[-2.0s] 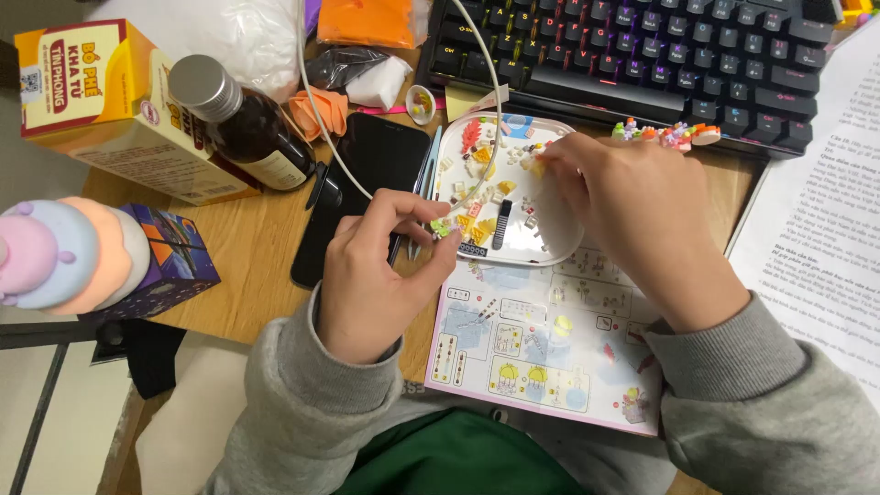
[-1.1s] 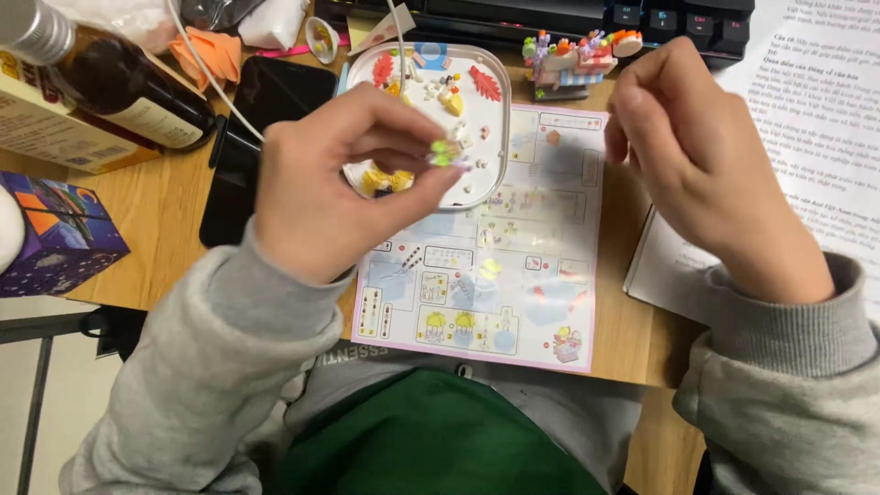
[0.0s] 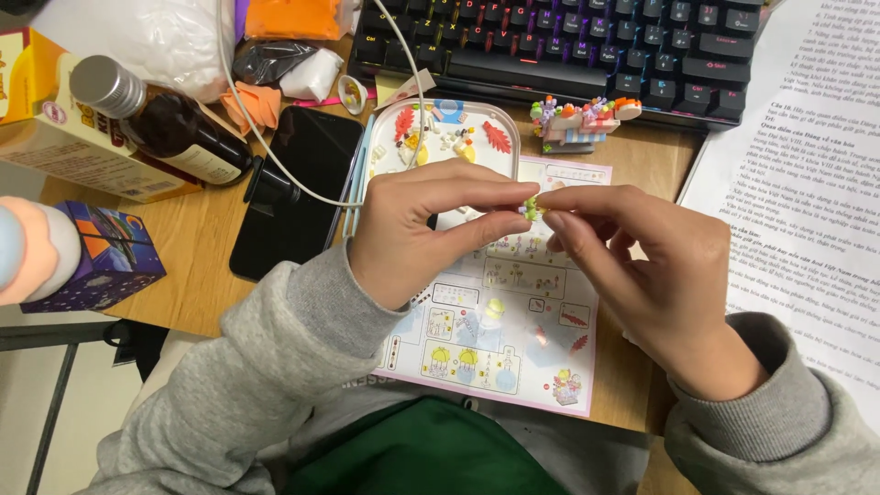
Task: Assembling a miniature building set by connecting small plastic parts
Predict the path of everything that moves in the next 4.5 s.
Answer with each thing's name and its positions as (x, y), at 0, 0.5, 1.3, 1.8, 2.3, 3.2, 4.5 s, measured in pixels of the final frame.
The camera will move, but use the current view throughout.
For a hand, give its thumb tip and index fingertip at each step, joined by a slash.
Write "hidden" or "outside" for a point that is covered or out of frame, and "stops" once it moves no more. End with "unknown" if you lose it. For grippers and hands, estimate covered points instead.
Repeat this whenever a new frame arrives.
small green, yellow and purple brick flower assembly: (531, 209) (530, 223) (521, 244) (519, 277) (514, 298) (517, 311) (516, 313)
left hand: (527, 229)/(533, 189) (523, 245)/(528, 209) (515, 266)/(513, 231) (507, 293)/(517, 254) (499, 314)/(511, 275) (501, 321)/(516, 288) (503, 318)/(518, 292)
right hand: (556, 216)/(550, 202) (550, 225)/(552, 223) (544, 252)/(543, 246) (536, 288)/(537, 282) (528, 309)/(535, 303) (530, 317)/(545, 310) (526, 314)/(542, 307)

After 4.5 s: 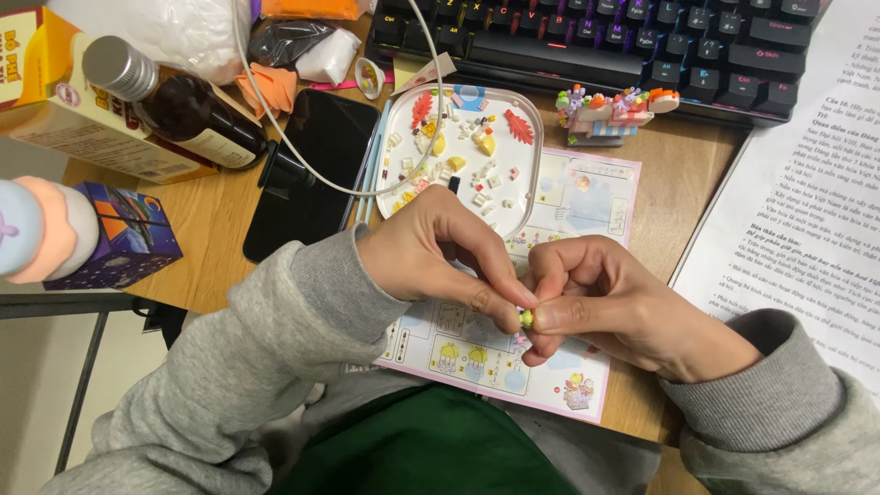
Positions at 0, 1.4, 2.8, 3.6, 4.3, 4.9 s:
small green, yellow and purple brick flower assembly: (525, 319) (405, 146) (536, 162) (542, 176) (537, 171) (531, 178)
left hand: (511, 325)/(528, 297) (385, 153)/(408, 114) (516, 167)/(527, 144) (524, 188)/(538, 157) (518, 177)/(537, 148) (514, 184)/(530, 159)
right hand: (536, 320)/(553, 313) (496, 129)/(502, 132) (555, 154)/(562, 147) (556, 171)/(562, 170) (558, 170)/(555, 168) (549, 184)/(549, 173)

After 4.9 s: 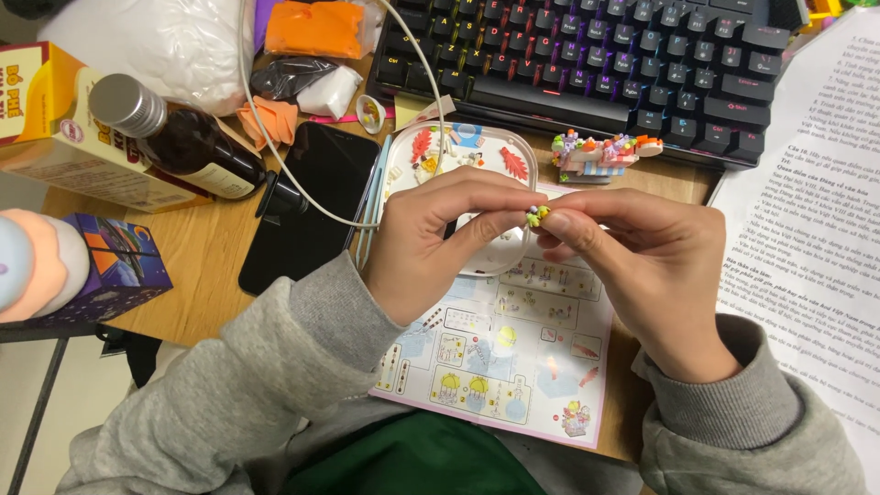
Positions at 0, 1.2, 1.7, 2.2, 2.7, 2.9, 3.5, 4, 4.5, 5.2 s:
small green, yellow and purple brick flower assembly: (536, 216) (532, 215) (546, 196) (541, 202) (532, 178) (449, 131) (337, 169) (350, 192) (396, 203) (579, 224)
left hand: (521, 221)/(537, 199) (518, 220)/(534, 201) (528, 203)/(541, 185) (528, 203)/(541, 191) (517, 179)/(529, 161) (429, 147)/(443, 119) (320, 190)/(332, 154) (332, 209)/(351, 176) (377, 222)/(403, 187) (573, 222)/(593, 212)
right hand: (552, 221)/(551, 210) (548, 216)/(543, 215) (560, 197)/(551, 195) (557, 203)/(548, 192) (563, 186)/(545, 179) (628, 153)/(623, 174) (517, 210)/(512, 187) (477, 164)/(483, 171) (504, 181)/(505, 186) (624, 227)/(622, 220)

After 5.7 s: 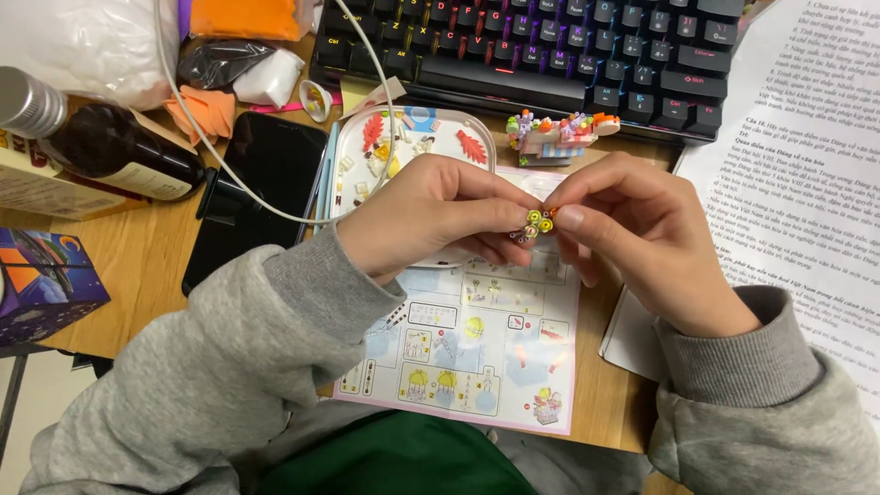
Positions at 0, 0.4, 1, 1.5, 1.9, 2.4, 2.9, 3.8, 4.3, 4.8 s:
small green, yellow and purple brick flower assembly: (533, 224) (531, 237) (527, 255) (540, 234) (541, 219) (537, 218) (540, 214) (545, 215) (544, 215) (548, 222)
tiny orange plastic piece: (550, 213) (544, 227) (541, 247) (550, 231) (548, 214) (544, 212) (549, 209) (552, 209) (553, 208) (556, 216)
left hand: (527, 218)/(545, 214) (524, 228)/(542, 229) (524, 241)/(539, 241) (528, 232)/(541, 220) (525, 220)/(538, 198) (516, 214)/(535, 195) (529, 213)/(541, 192) (527, 208)/(543, 197) (526, 207)/(546, 196) (530, 219)/(547, 204)
right hand: (563, 213)/(555, 209) (553, 228)/(549, 227) (547, 246)/(546, 247) (556, 239)/(560, 224) (555, 218)/(557, 209) (553, 220)/(554, 208) (555, 217)/(555, 203) (563, 212)/(561, 202) (563, 211)/(566, 201) (565, 216)/(564, 209)

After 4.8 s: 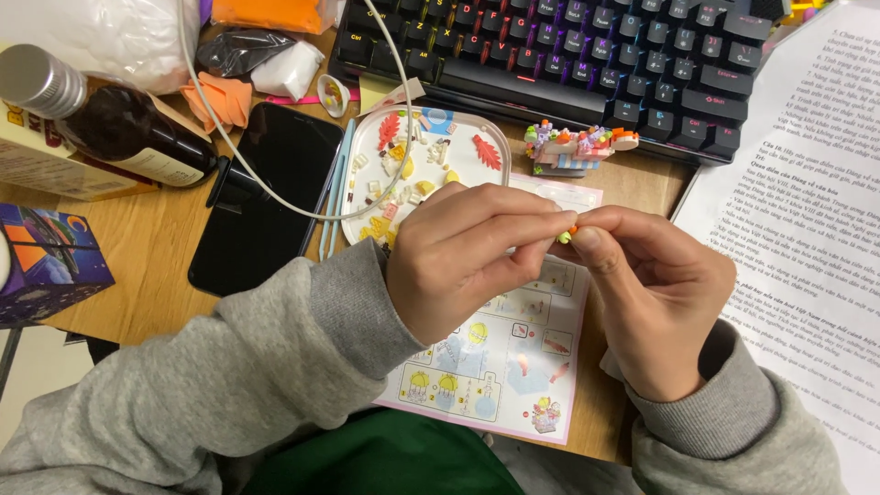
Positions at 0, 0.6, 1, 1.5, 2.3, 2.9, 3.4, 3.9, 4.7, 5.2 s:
small green, yellow and purple brick flower assembly: (565, 237) (564, 219) (552, 207) (541, 177) (486, 146) (505, 149) (508, 161) (506, 158) (491, 132) (490, 128)
tiny orange plastic piece: (572, 230) (573, 213) (564, 201) (540, 169) (493, 128) (506, 138) hidden hidden hidden hidden
left hand: (549, 232)/(569, 220) (553, 214)/(571, 201) (559, 227)/(561, 196) (534, 182)/(543, 160) (485, 126)/(502, 140) (500, 151)/(502, 138) (504, 161)/(503, 151) (503, 157)/(509, 138) (477, 130)/(490, 110) (471, 123)/(489, 104)
right hand: (582, 230)/(580, 223) (581, 221)/(583, 205) (575, 207)/(578, 197) (639, 184)/(625, 175) (756, 141)/(724, 138) (663, 169)/(668, 144) (596, 198)/(648, 115) (596, 182)/(622, 121) (616, 169)/(658, 121) unknown

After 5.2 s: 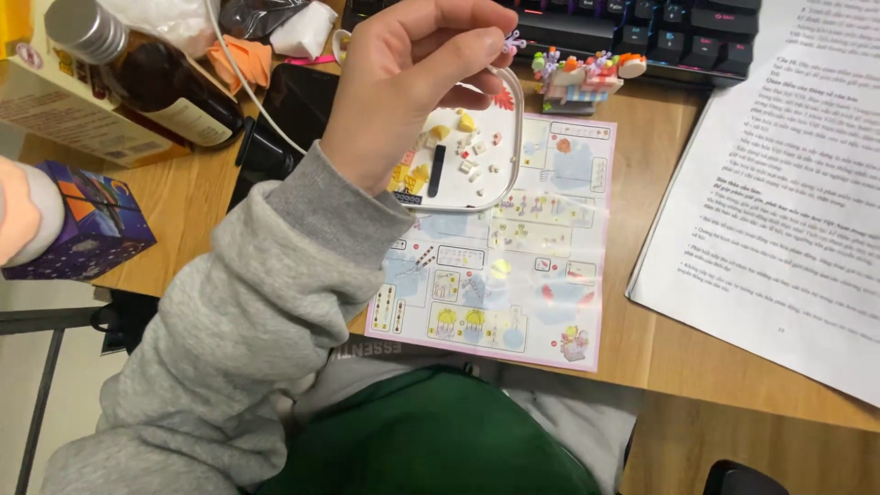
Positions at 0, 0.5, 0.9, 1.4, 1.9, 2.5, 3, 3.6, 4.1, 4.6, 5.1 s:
small green, yellow and purple brick flower assembly: (512, 44) (507, 47) (506, 43) (542, 89) (536, 130) (446, 226) (455, 318) (447, 324) (367, 241) (390, 225) (415, 228)
colourful miniature brick model: (583, 80) (583, 80) (583, 80) (583, 80) (583, 80) (583, 80) (587, 78) (586, 90) (576, 234) (563, 239) (563, 236)
pink-bordered instruction sheet: (495, 254) (495, 254) (495, 254) (495, 254) (495, 254) (495, 254) (513, 249) (512, 284) stops
left hand: (493, 37)/(509, 23) (493, 41)/(506, 29) (492, 37)/(508, 24) (532, 93)/(541, 80) (545, 155)/(554, 127) (454, 248)/(456, 222) (450, 338)/(455, 317) (442, 346)/(450, 321) (366, 257)/(373, 221) (382, 237)/(391, 208) (416, 245)/(413, 224)

